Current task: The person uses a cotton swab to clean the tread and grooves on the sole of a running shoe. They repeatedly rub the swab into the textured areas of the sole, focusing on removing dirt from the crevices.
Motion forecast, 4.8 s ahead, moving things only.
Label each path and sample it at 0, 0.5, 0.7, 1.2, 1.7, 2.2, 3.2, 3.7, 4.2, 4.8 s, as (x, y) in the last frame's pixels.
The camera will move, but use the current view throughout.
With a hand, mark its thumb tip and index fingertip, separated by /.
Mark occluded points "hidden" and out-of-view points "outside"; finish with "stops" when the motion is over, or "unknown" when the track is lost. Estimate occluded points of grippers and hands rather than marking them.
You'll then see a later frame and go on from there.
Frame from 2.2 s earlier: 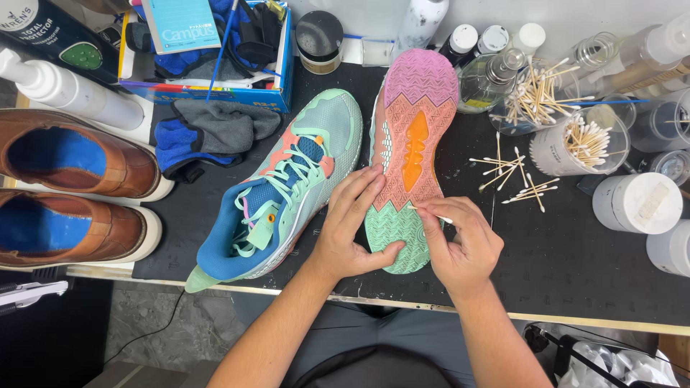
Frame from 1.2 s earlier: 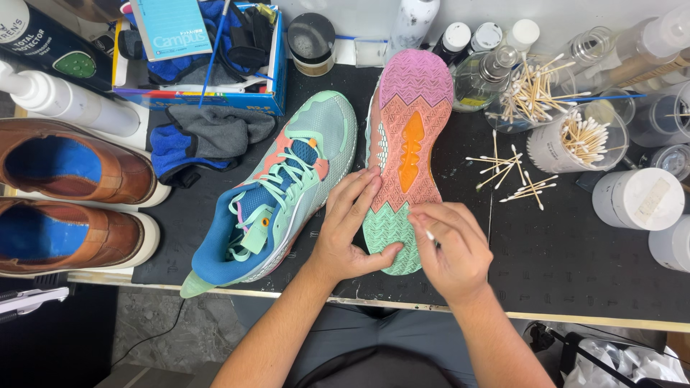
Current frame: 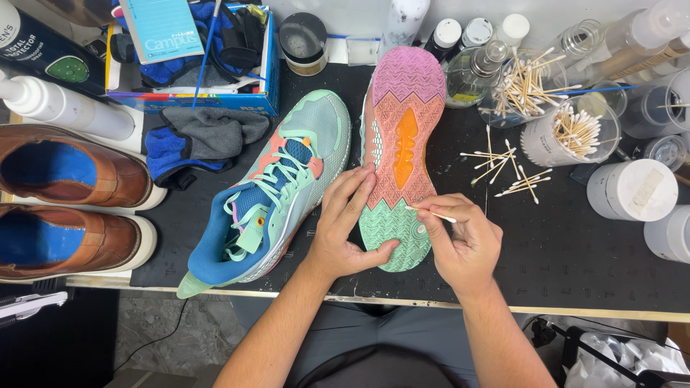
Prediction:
wooden cotton swab: (431, 213) (426, 214) (432, 212) (438, 210) (432, 217) (424, 235) (423, 226) (418, 226) (407, 219) (410, 222)
right hand: (424, 213)/(433, 210) (415, 214)/(426, 217) (421, 211)/(432, 211) (430, 209)/(442, 212) (416, 211)/(434, 215) (407, 223)/(424, 227) (412, 221)/(427, 222) (411, 230)/(414, 219) stops

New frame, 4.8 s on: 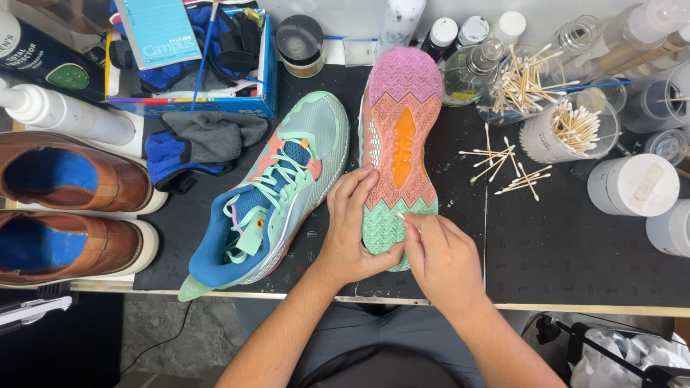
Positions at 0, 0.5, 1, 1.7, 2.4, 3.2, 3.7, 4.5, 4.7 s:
wooden cotton swab: hidden hidden hidden hidden hidden hidden hidden (483, 176) (518, 141)
left hand: (401, 243)/(373, 174) (402, 245)/(375, 176) (404, 243)/(377, 175) (406, 243)/(375, 176) (406, 244)/(376, 175) (401, 249)/(385, 193) stops
right hand: (407, 228)/(410, 220) (405, 223)/(409, 216) (411, 227)/(413, 221) (416, 227)/(417, 219) (418, 222)/(415, 209) (504, 165)/(501, 159) (488, 184)/(488, 172) (491, 177)/(491, 169) (519, 149)/(521, 139)

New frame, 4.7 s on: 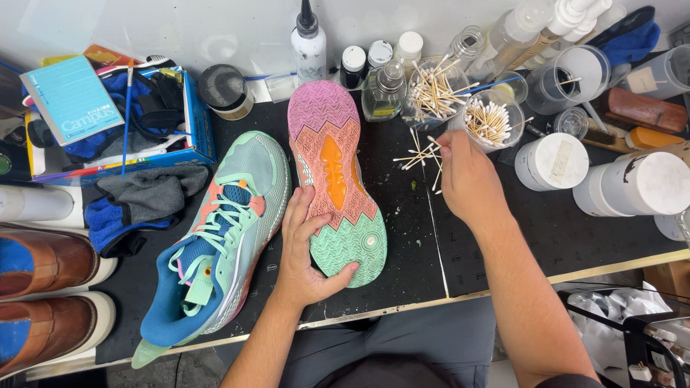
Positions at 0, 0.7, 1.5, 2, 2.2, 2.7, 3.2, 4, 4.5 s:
wooden cotton swab: (440, 145) (462, 129) (413, 73) (374, 233) (371, 239) (373, 236) (367, 247) stops
right hand: (442, 152)/(442, 143) (457, 131)/(467, 116) (414, 84)/(416, 83) (371, 241)/(367, 232) (367, 243)/(363, 233) (369, 241)/(367, 231) (360, 247)/(362, 239) (366, 249)/(367, 244) (363, 247)/(365, 244)

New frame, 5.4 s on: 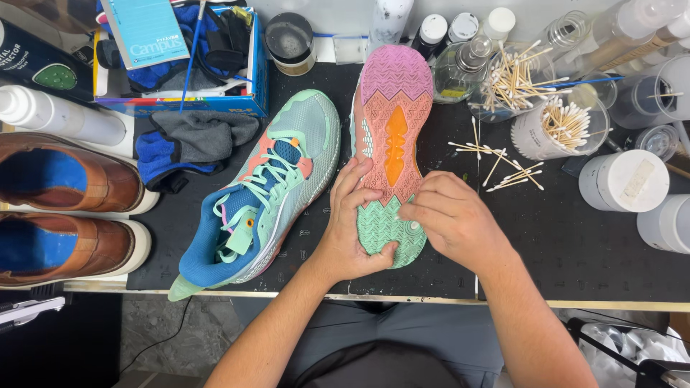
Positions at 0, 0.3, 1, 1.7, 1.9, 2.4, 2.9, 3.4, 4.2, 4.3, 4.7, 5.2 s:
wooden cotton swab: (408, 213) (411, 208) (405, 217) (406, 216) (406, 216) (410, 215) (410, 232) (407, 230) (401, 227) (408, 234) (407, 230) (406, 229)
left hand: (395, 243)/(378, 193) (395, 244)/(377, 195) (393, 242)/(376, 195) (394, 243)/(375, 194) (395, 243)/(376, 196) (395, 244)/(377, 194) (396, 244)/(377, 179) (407, 241)/(377, 182) (408, 241)/(374, 178) (407, 241)/(373, 177) (405, 243)/(379, 177) (403, 245)/(376, 173)
right hand: (413, 221)/(402, 210) (423, 213)/(410, 202) (413, 224)/(403, 213) (409, 222)/(398, 215) (411, 220)/(402, 209) (415, 216)/(410, 210) (406, 234)/(409, 227) (404, 232)/(406, 226) stops

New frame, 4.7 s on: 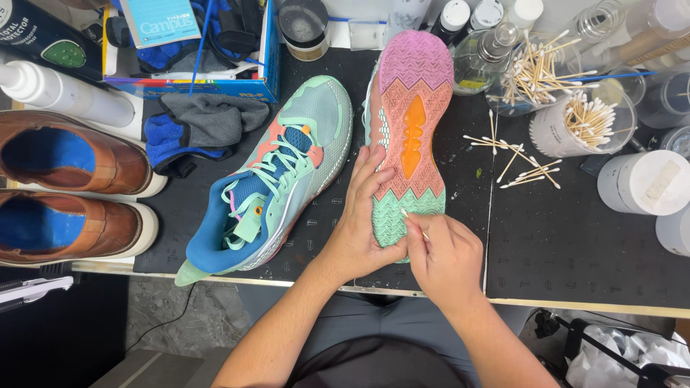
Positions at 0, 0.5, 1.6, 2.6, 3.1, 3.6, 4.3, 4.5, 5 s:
wooden cotton swab: (416, 226) (415, 225) (430, 226) (420, 212) (414, 209) (408, 209) (434, 209) (465, 203) hidden
left hand: (413, 240)/(390, 171) (411, 242)/(387, 166) (432, 125)/(424, 44) (427, 127)/(415, 53) (427, 123)/(410, 47) (425, 122)/(408, 47) (424, 123)/(406, 47) (420, 123)/(407, 50) (406, 129)/(430, 88)
right hand: (408, 223)/(414, 222) (409, 226)/(413, 221) (423, 227)/(424, 222) (420, 219)/(420, 209) (419, 217)/(412, 204) (406, 217)/(409, 208) (429, 209)/(430, 204) (459, 200)/(461, 197) (583, 107)/(613, 81)

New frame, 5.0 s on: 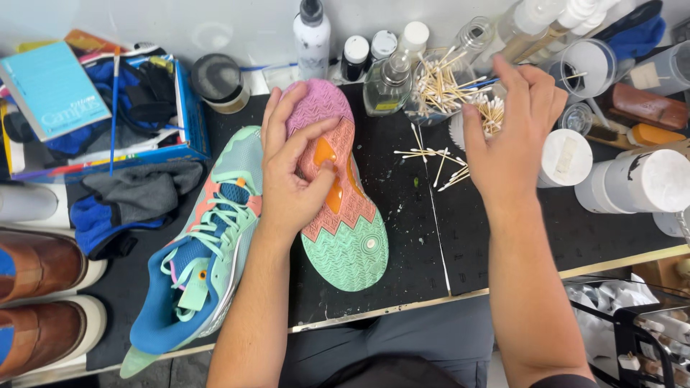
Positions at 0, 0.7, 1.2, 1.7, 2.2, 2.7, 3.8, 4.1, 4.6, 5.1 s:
wooden cotton swab: hidden (420, 157) (436, 62) (447, 117) (373, 239) (353, 243) (355, 240) (351, 242) (354, 240) (348, 240)
right hand: (472, 112)/(488, 87) (423, 159)/(425, 154) (435, 63)/(444, 58) (431, 120)/(442, 119) (374, 246)/(375, 241) (353, 252)/(351, 243) (356, 245)/(360, 238) (350, 249)/(353, 243) (356, 247)/(358, 239) (350, 247)/(352, 239)

